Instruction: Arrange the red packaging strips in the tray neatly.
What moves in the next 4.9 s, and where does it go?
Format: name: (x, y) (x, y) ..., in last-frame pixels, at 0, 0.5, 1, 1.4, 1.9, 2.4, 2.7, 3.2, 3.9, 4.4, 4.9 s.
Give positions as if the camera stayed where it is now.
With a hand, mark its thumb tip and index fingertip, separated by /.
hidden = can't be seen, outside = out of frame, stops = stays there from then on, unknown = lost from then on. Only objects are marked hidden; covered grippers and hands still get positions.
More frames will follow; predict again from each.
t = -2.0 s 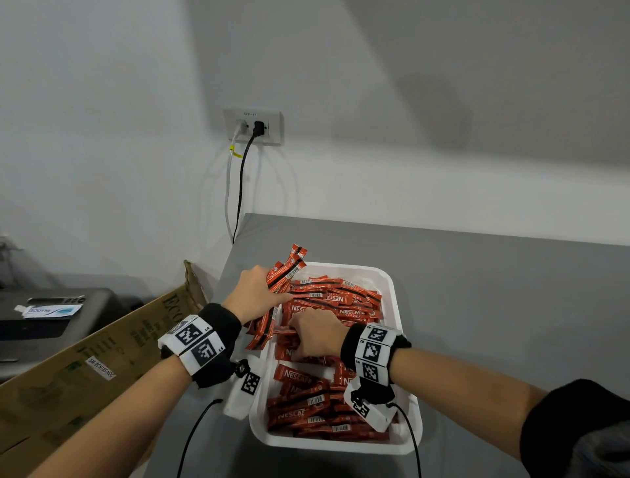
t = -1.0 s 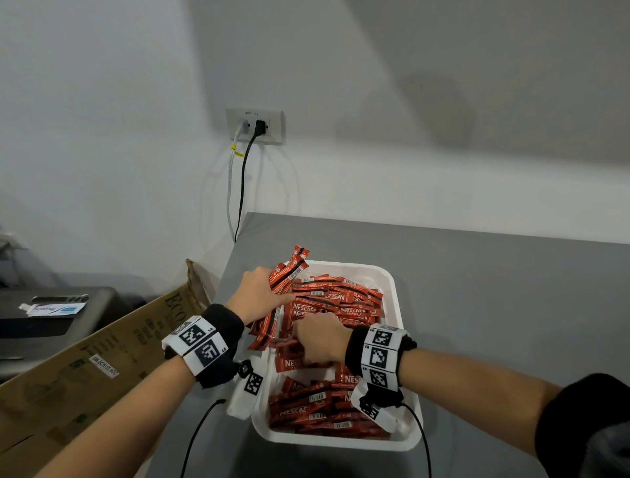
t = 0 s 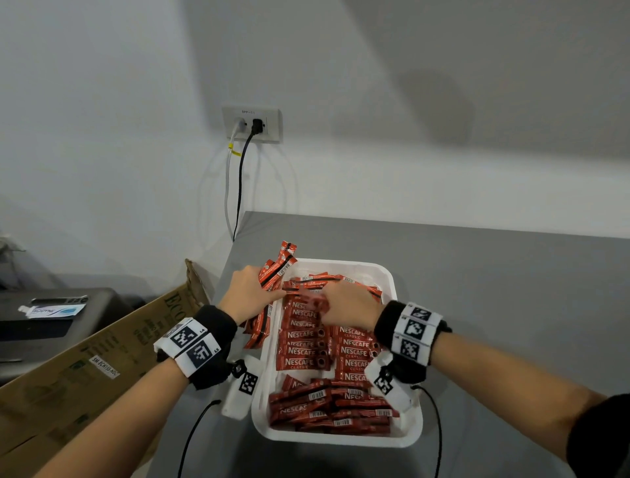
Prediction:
bunch of red Nescafe sachets: (268, 293) (280, 295) (285, 303) (284, 313) (292, 302) (285, 304) (288, 308) (287, 309) (279, 301) stops
small bunch of red Nescafe sachets: (317, 303) (352, 354) (341, 372) (349, 337) (348, 321) (348, 318) (337, 369) (331, 372) (295, 369) (289, 354) (290, 354)
left hand: (289, 288)/(280, 285) (302, 292)/(295, 284) (307, 299)/(300, 289) (309, 312)/(301, 305) (323, 301)/(321, 291) (310, 305)/(308, 295) (312, 307)/(306, 297) (309, 308)/(305, 297) (300, 297)/(293, 290) stops
right hand: (322, 314)/(323, 314) (358, 367)/(361, 361) (340, 404)/(336, 374) (344, 363)/(343, 356) (348, 337)/(347, 329) (345, 333)/(346, 322) (340, 377)/(350, 367) (343, 391)/(340, 361) (313, 371)/(314, 367) (291, 364)/(296, 342) (292, 360)/(294, 344)

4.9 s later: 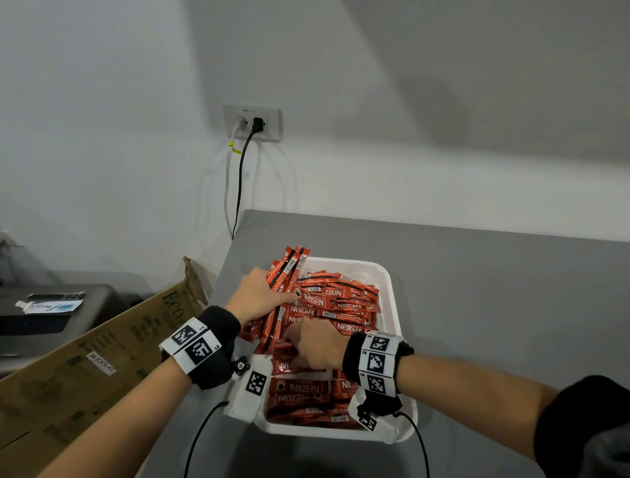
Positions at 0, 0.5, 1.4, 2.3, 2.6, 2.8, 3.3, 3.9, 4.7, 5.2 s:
small bunch of red Nescafe sachets: (287, 350) (288, 374) (309, 332) (313, 356) (300, 354) (298, 354) (286, 380) (295, 351) (288, 367) (288, 366)
right hand: (290, 356)/(292, 341) (297, 373)/(302, 366) (304, 345)/(297, 332) (320, 365)/(322, 353) (309, 362)/(315, 349) (307, 360)/(312, 348) (301, 379)/(300, 371) (298, 370)/(309, 348) (305, 374)/(304, 364) (304, 370)/(303, 358)

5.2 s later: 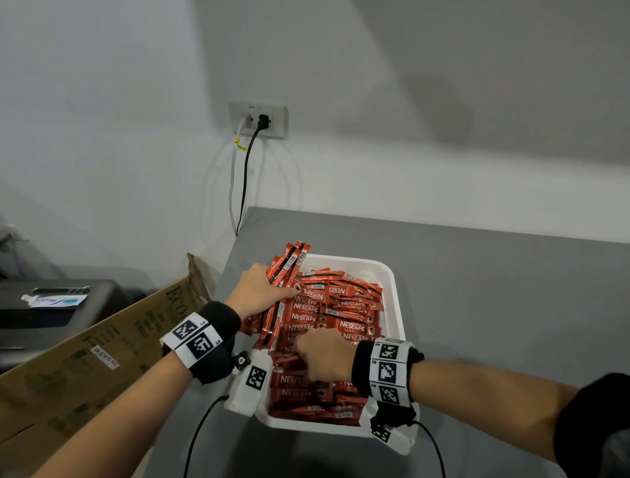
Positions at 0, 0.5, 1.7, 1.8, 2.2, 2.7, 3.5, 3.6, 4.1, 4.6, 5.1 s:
small bunch of red Nescafe sachets: (291, 362) (290, 355) (289, 369) (289, 370) (290, 359) (298, 342) (293, 356) (304, 339) (305, 352) (299, 342) (291, 383)
right hand: (307, 366)/(306, 355) (304, 358)/(302, 346) (310, 374)/(305, 363) (308, 374)/(305, 363) (301, 366)/(301, 354) (311, 343)/(312, 339) (302, 370)/(307, 352) (311, 349)/(314, 338) (315, 362)/(320, 345) (306, 347)/(310, 339) (301, 384)/(299, 365)

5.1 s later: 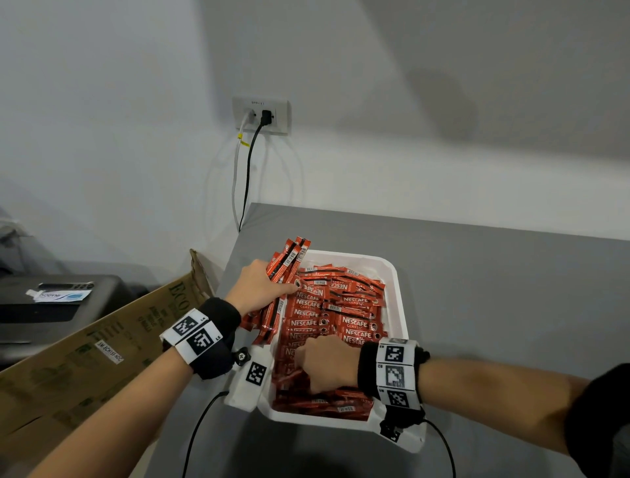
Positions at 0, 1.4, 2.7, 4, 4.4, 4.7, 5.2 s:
bunch of red Nescafe sachets: (278, 289) (278, 288) (278, 288) (290, 272) (281, 288) (276, 305) (275, 292)
small bunch of red Nescafe sachets: (293, 377) (297, 360) (301, 352) (343, 273) (326, 318) (325, 308) (297, 375)
left hand: (300, 285)/(291, 280) (300, 284)/(292, 280) (299, 284)/(290, 281) (313, 274)/(304, 278) (305, 291)/(294, 290) (305, 313)/(299, 310) (295, 295)/(286, 296)
right hand: (304, 378)/(301, 359) (307, 375)/(312, 359) (306, 375)/(308, 362) (324, 277)/(329, 269) (309, 325)/(305, 316) (310, 317)/(313, 316) (308, 401)/(314, 371)

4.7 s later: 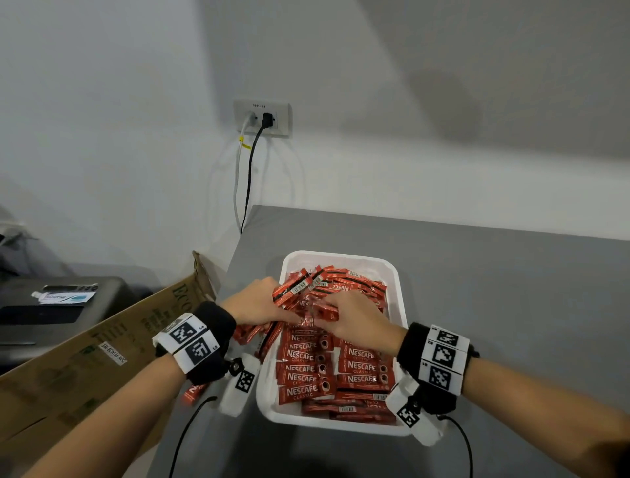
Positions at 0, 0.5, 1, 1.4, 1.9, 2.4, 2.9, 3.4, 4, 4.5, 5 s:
bunch of red Nescafe sachets: (277, 306) (276, 294) (278, 290) (279, 290) (281, 290) (272, 281) (213, 302) (215, 337) (169, 344) (177, 368) (261, 290)
small bunch of red Nescafe sachets: (326, 309) (298, 377) (290, 375) (293, 369) (290, 376) (295, 360) (275, 324) (304, 323) (286, 346) (285, 341) (325, 295)
single red Nescafe sachet: (196, 391) (196, 391) (196, 391) (196, 391) (196, 391) (196, 391) (196, 391) (196, 391) (159, 424) (156, 430) hidden
left hand: (306, 315)/(300, 312) (296, 297)/(287, 298) (300, 292)/(292, 292) (300, 293)/(291, 292) (303, 291)/(295, 290) (293, 284)/(282, 289) (231, 307)/(219, 300) (232, 360)/(215, 340) (181, 359)/(170, 347) (194, 373)/(175, 368) (288, 288)/(282, 291)
right hand: (311, 319)/(314, 317) (309, 403)/(315, 372) (303, 394)/(304, 366) (303, 384)/(315, 363) (307, 388)/(300, 361) (305, 373)/(313, 358) (274, 332)/(282, 334) (303, 334)/(305, 337) (277, 355)/(282, 355) (274, 353)/(282, 356) (301, 300)/(296, 300)

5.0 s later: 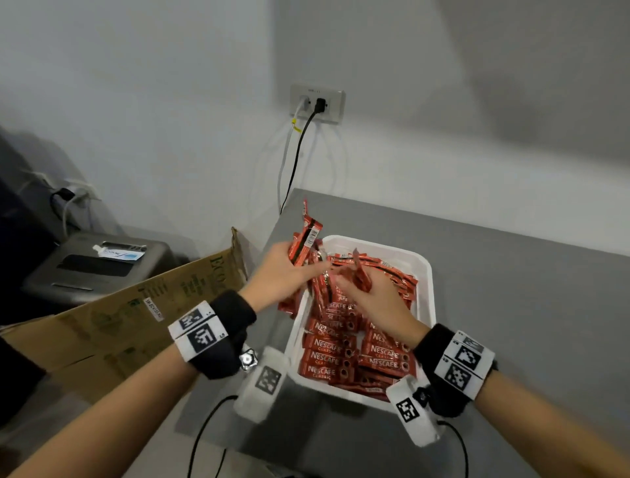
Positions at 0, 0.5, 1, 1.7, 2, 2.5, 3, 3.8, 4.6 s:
bunch of red Nescafe sachets: (301, 261) (320, 264) (328, 272) (292, 242) (324, 268) (300, 251) stops
small bunch of red Nescafe sachets: (359, 275) (382, 283) (409, 282) (447, 267) (389, 275) (338, 315) (332, 320) (325, 330) (328, 331)
left hand: (326, 262)/(320, 265) (350, 252)/(345, 272) (359, 281)/(354, 276) (318, 234)/(314, 238) (355, 271)/(345, 278) (325, 246)/(316, 255) stops
right hand: (336, 276)/(331, 276) (369, 284)/(371, 281) (380, 280)/(380, 274) (416, 262)/(419, 260) (365, 280)/(369, 280) (343, 319)/(352, 316) (340, 325)/(346, 317) (332, 347)/(342, 328) (333, 341)/(342, 332)

